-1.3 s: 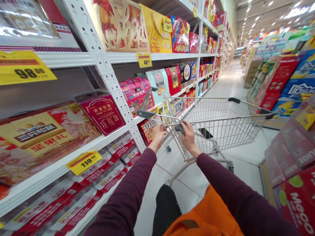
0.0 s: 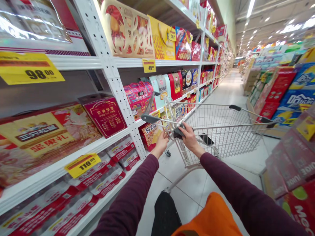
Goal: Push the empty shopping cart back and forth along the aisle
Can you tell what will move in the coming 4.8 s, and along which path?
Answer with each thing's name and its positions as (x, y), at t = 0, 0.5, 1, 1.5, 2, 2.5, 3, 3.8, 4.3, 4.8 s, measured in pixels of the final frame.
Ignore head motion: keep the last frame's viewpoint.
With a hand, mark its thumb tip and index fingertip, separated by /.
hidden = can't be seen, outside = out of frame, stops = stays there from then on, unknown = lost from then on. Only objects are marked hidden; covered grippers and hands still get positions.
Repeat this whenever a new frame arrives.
metal wire shopping cart: (212, 132) (211, 132) (213, 132) (214, 131) (217, 133) (219, 130) (219, 130) (217, 127) (215, 126) (215, 129)
dark grey cleaning cloth: (179, 132) (171, 127) (163, 122) (186, 126) (221, 121) (255, 110) (261, 112) (259, 109) (257, 111) (249, 109)
left hand: (169, 142)/(169, 128) (159, 134)/(159, 125) (148, 127)/(148, 113) (161, 131)/(164, 117) (189, 123)/(197, 114) (214, 122)/(223, 113) (216, 122)/(222, 108) (201, 117)/(206, 105) (207, 118)/(210, 104) (211, 121)/(215, 106)
right hand: (183, 132)/(178, 127) (176, 127)/(171, 120) (165, 126)/(160, 115) (189, 128)/(184, 119) (225, 119)/(217, 113) (260, 108)/(249, 100) (227, 114)/(226, 109) (263, 99)/(259, 96) (257, 119)/(249, 109) (246, 116)/(243, 106)

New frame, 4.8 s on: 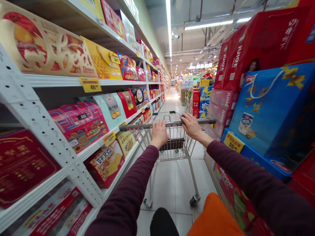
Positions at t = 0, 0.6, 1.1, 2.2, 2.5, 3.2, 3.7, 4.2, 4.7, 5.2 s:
metal wire shopping cart: (169, 139) (173, 137) (176, 134) (175, 135) (174, 135) (172, 134) stops
dark grey cleaning cloth: (183, 120) (175, 121) (189, 121) (192, 121) (192, 122) hidden hidden hidden hidden hidden
left hand: (165, 134)/(164, 121) (168, 123)/(171, 114) (181, 123)/(181, 119) (164, 125)/(164, 121) (165, 125)/(164, 122) (144, 124)/(144, 122) (146, 122)/(145, 122) (167, 125)/(167, 120) (176, 124)/(177, 120) (164, 121)/(164, 119)
right hand: (183, 125)/(180, 118) (174, 130)/(173, 116) (189, 125)/(187, 117) (192, 126)/(189, 119) (191, 127)/(189, 119) (193, 127)/(191, 119) (193, 127)/(190, 117) (193, 127)/(190, 117) (191, 127)/(188, 118) (190, 127)/(188, 117)

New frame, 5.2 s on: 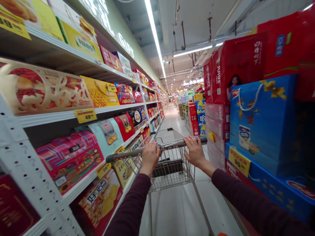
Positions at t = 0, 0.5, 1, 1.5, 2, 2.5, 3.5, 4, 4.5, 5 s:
dark grey cleaning cloth: hidden (161, 150) (187, 141) (177, 143) (182, 141) (193, 138) (176, 143) (184, 139) (192, 138) (179, 143)
left hand: (158, 147)/(158, 144) (161, 156)/(158, 141) (158, 158)/(157, 145) (162, 156)/(161, 145) (160, 156)/(158, 145) (156, 156)/(155, 146) (152, 157)/(150, 147) (154, 156)/(152, 146) (147, 158)/(146, 149) (148, 158)/(146, 149)
right hand: (186, 150)/(183, 139) (159, 154)/(158, 144) (190, 143)/(186, 137) (175, 145)/(174, 142) (181, 141)/(180, 138) (191, 136)/(190, 135) (176, 144)/(172, 139) (184, 139)/(181, 134) (193, 136)/(191, 134) (179, 143)/(176, 139)

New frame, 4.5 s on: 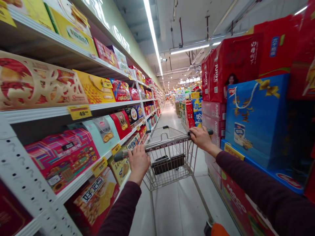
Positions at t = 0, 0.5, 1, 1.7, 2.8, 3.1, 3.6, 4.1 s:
dark grey cleaning cloth: (190, 134) (178, 140) (191, 134) (197, 133) (183, 138) (202, 130) (192, 135) (194, 132)
left hand: (146, 154)/(144, 145) (147, 155)/(145, 146) (145, 156)/(143, 148) (142, 158)/(141, 147) (137, 157)/(136, 148) (132, 159)/(131, 150) (134, 159)/(132, 149) (136, 159)/(133, 149)
right hand: (191, 133)/(189, 131) (178, 140)/(175, 136) (191, 133)/(189, 129) (196, 131)/(195, 130) (183, 138)/(180, 133) (202, 129)/(200, 126) (190, 134)/(190, 130) (194, 133)/(192, 128)

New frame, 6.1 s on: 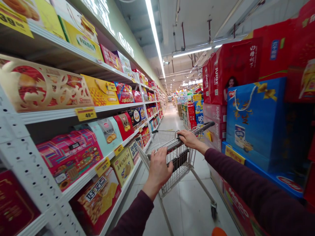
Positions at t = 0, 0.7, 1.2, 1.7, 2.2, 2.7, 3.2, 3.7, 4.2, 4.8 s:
metal wire shopping cart: (170, 159) (172, 157) (170, 158) (167, 160) (159, 163) (158, 163) (155, 164) (151, 165) (151, 166) (151, 168)
dark grey cleaning cloth: (179, 136) (175, 146) (174, 149) (185, 138) (194, 136) (199, 144) (185, 147) (181, 150) (176, 153) (178, 155)
left hand: (170, 162)/(168, 148) (165, 150)/(168, 149) (162, 152)/(165, 153) (167, 154)/(169, 154) (187, 164)/(181, 149) (184, 164)/(176, 150) (177, 171)/(174, 161) (170, 177)/(168, 160) (174, 176)/(172, 159) (174, 176)/(171, 159)
right hand: (180, 136)/(176, 134) (176, 143)/(171, 142) (176, 146)/(171, 146) (187, 139)/(183, 140) (197, 134)/(193, 134) (202, 146)/(196, 141) (186, 152)/(181, 148) (184, 153)/(177, 151) (178, 158)/(174, 158) (179, 159)/(176, 159)

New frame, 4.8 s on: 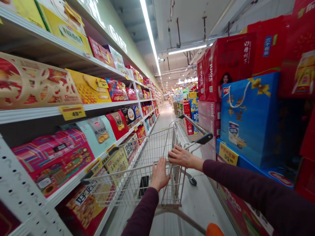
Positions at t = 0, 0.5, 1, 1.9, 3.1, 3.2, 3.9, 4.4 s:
metal wire shopping cart: (144, 170) (148, 174) (148, 174) hidden (147, 175) stops
dark grey cleaning cloth: (172, 155) (176, 170) (175, 169) (185, 185) (180, 174) (181, 179) (182, 188) (175, 162)
left hand: (168, 177)/(165, 160) (164, 179)/(164, 162) (161, 179)/(165, 163) unknown
right hand: (173, 159)/(171, 159) (175, 181)/(176, 183) (175, 182)/(170, 183) (189, 185)/(181, 177) (188, 182)/(180, 183) (188, 184)/(181, 185) (185, 195)/(181, 197) (183, 169)/(176, 168)

